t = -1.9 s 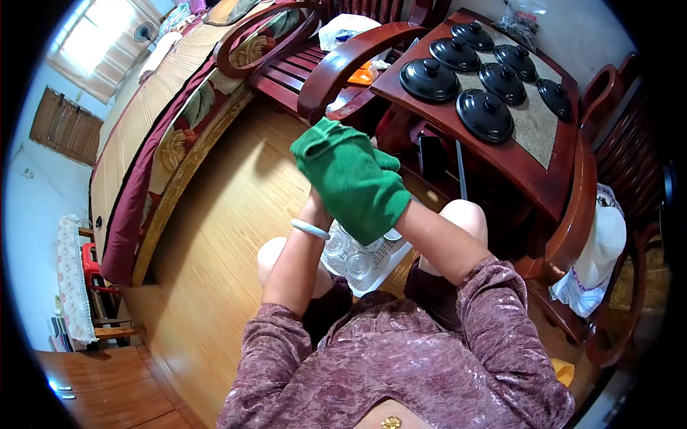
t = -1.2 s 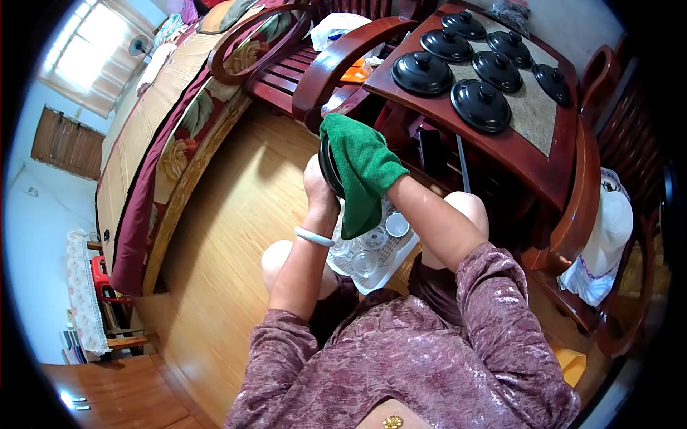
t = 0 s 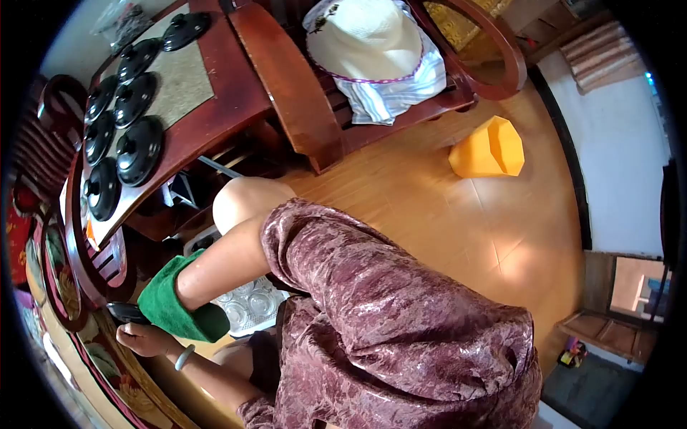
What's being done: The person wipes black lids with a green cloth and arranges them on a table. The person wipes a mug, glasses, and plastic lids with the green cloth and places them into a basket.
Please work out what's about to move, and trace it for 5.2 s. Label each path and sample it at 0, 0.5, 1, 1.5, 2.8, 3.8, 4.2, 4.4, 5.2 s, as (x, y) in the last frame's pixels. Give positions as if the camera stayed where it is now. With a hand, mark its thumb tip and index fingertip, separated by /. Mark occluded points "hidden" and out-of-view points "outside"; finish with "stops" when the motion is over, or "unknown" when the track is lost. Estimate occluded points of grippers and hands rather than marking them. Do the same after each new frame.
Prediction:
green cloth: (177, 304) (183, 296) (183, 277) (192, 288) hidden (149, 250) (153, 250) (155, 247) (156, 244)
black lid with knob: (128, 313) (133, 302) (127, 285) (172, 81) (183, 61) stops
left hand: (122, 325)/(121, 324) (122, 316)/(125, 311) (100, 300)/(104, 285) (163, 60)/(148, 64) (163, 35)/(150, 44) (204, 294)/(204, 296) (195, 260)/(193, 262) (194, 250)/(188, 253) (199, 242)/(198, 242)
right hand: (164, 322)/(164, 323) (171, 312)/(171, 311) (175, 297)/(163, 288) (192, 307)/(188, 300) unknown

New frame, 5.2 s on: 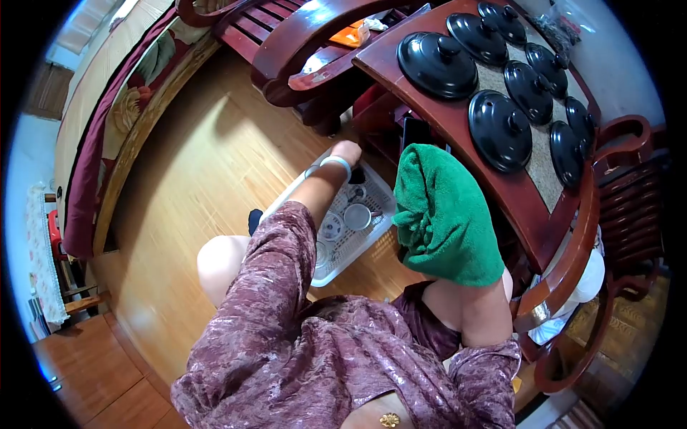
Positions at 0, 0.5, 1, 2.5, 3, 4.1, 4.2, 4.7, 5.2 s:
green cloth: (444, 217) (412, 218) (365, 200) (328, 182) (348, 180) (351, 179) (347, 183) (339, 177) (343, 188)
black lid with knob: (355, 175) (336, 167) (253, 161) (277, 167) (288, 177) (286, 171) (285, 174) (275, 163) (282, 153)
left hand: (352, 159)/(351, 156) (353, 149)/(345, 144) (236, 154)/(261, 139) (241, 147)/(261, 152) (271, 148)/(294, 143) (272, 146)/(290, 133) (272, 147)/(291, 137) (245, 136)/(270, 120) (253, 130)/(274, 118)
right hand: (419, 208)/(420, 158) (377, 214)/(376, 196) (334, 190)/(332, 171) (286, 157)/(287, 143) (301, 160)/(296, 148) (305, 160)/(301, 147) (301, 167)/(297, 157) (297, 169)/(294, 132) (304, 165)/(305, 137)

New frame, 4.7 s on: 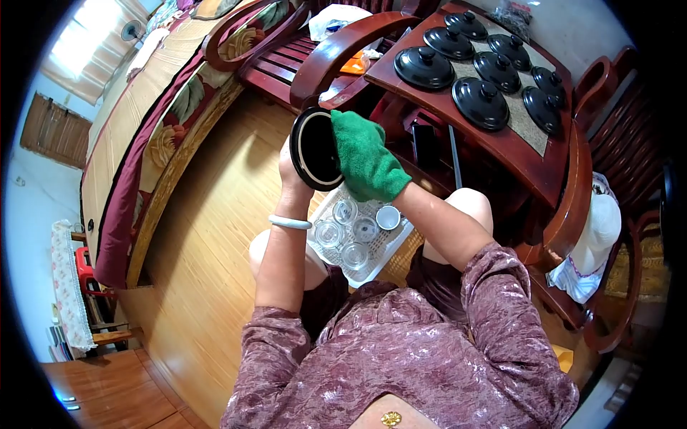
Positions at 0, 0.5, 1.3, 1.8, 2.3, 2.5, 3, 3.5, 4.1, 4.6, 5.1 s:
green cloth: (367, 157) (372, 162) (369, 160) (366, 177) (365, 164) (361, 174) (366, 175) (361, 175) (361, 178) (373, 175) (363, 144)
left hand: (294, 133)/(311, 120) (299, 129)/(313, 121) (303, 135)/(319, 126) (283, 133)/(295, 118) (307, 133)/(321, 138) (300, 133)/(313, 131) (298, 131)/(310, 122) (303, 133)/(315, 129) (296, 134)/(304, 145) (294, 130)/(300, 141) (303, 133)/(310, 140)
right hand: (335, 156)/(331, 125) (340, 150)/(339, 126) (337, 145)/(333, 131) (328, 168)/(331, 146) (330, 151)/(324, 141) (334, 179)/(324, 166) (340, 168)/(328, 161) (332, 171)/(327, 159) (347, 169)/(341, 162) (344, 196)/(336, 180) (325, 172)/(323, 158)

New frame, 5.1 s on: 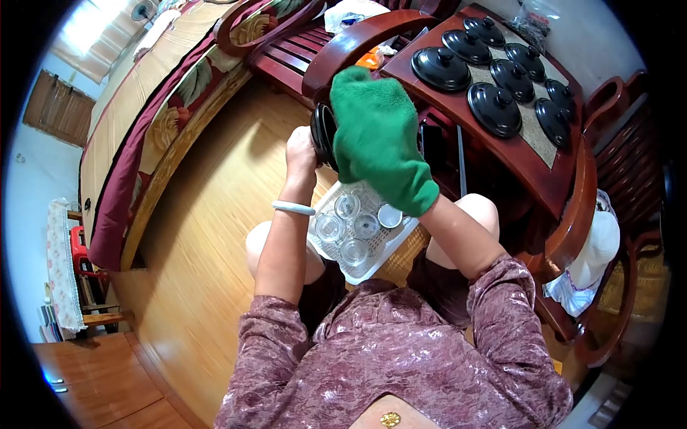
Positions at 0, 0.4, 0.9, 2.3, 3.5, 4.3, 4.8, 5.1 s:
green cloth: (379, 139) (362, 169) (379, 165) (380, 148) (356, 155) (360, 146) (362, 164) (363, 159)
black lid with knob: (324, 137) (330, 153) (339, 177) (329, 136) (311, 142) (313, 141) (322, 122) (313, 131)
left hand: (313, 123)/(320, 132) (327, 129)/(325, 123) (334, 145)/(332, 146) (282, 111)/(287, 118) (299, 125)/(312, 125) (291, 118)/(307, 118) (324, 124)/(325, 140) (285, 120)/(302, 118)
right hand: (337, 166)/(336, 151) (331, 152)/(334, 141) (347, 168)/(340, 149) (355, 97)/(343, 100) (328, 137)/(334, 133) (337, 136)/(340, 134) (326, 152)/(335, 143) (337, 149)/(345, 138)

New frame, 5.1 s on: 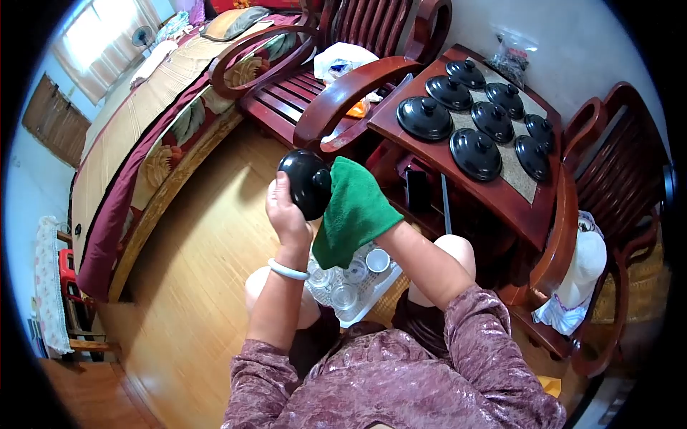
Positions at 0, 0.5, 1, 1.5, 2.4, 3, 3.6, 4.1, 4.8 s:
green cloth: (352, 210) (340, 197) (356, 193) (350, 207) (377, 207) (363, 225) (347, 219) (362, 223) (411, 209)
black lid with knob: (305, 184) (321, 224) (317, 200) (306, 181) (333, 193) (411, 162) (521, 203) (522, 197) (519, 192)
left hand: (279, 173)/(294, 172) (307, 178)/(318, 184) (296, 179)/(310, 178) (267, 175)/(283, 163) (332, 193)/(327, 181) (410, 158)/(411, 141) (532, 202)/(531, 185) (532, 194)/(532, 174) (327, 210)/(321, 210)
right hand: (327, 201)/(335, 190) (316, 195)/(315, 178) (327, 200)/(325, 169) (318, 189)/(327, 161) (349, 202)/(347, 181) (332, 227)/(335, 215) (340, 226)/(340, 215) (348, 231)/(347, 220) (388, 204)/(387, 206)

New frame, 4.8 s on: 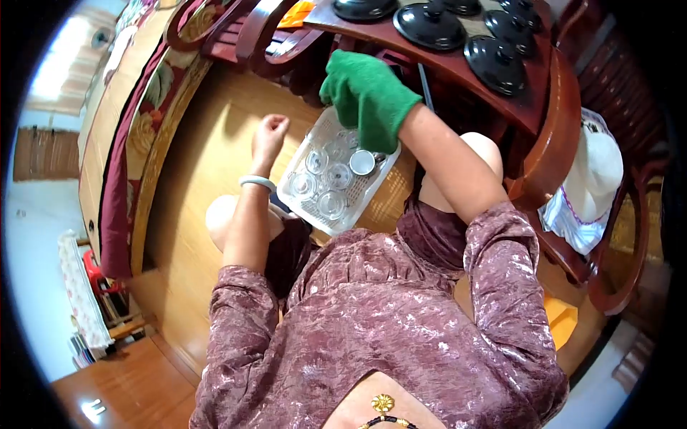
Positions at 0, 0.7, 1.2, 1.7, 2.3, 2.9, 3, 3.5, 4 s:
green cloth: (368, 97) (379, 90) (393, 92) (386, 87) (389, 94) (378, 94) (369, 92) (314, 98) (320, 88)
dark mug with white base: (363, 162) (363, 162) (363, 162) (363, 162) (362, 162) (357, 148) (339, 135) (280, 99) (276, 98)
left hand: (289, 118)/(285, 120) (318, 158)/(313, 158) (349, 167)/(345, 164) (369, 177)/(371, 178) (374, 170)/(371, 176) (341, 138)/(353, 145) (321, 127)/(337, 131) (285, 102)/(300, 98) (246, 93)/(267, 95)
right hand: (340, 95)/(339, 98) (361, 103)/(339, 91) (369, 104)/(360, 94) (360, 107)/(361, 93) (364, 106)/(366, 99) (357, 94)/(348, 90) (347, 88)/(340, 84) (282, 98)/(287, 81) (269, 76)/(266, 76)

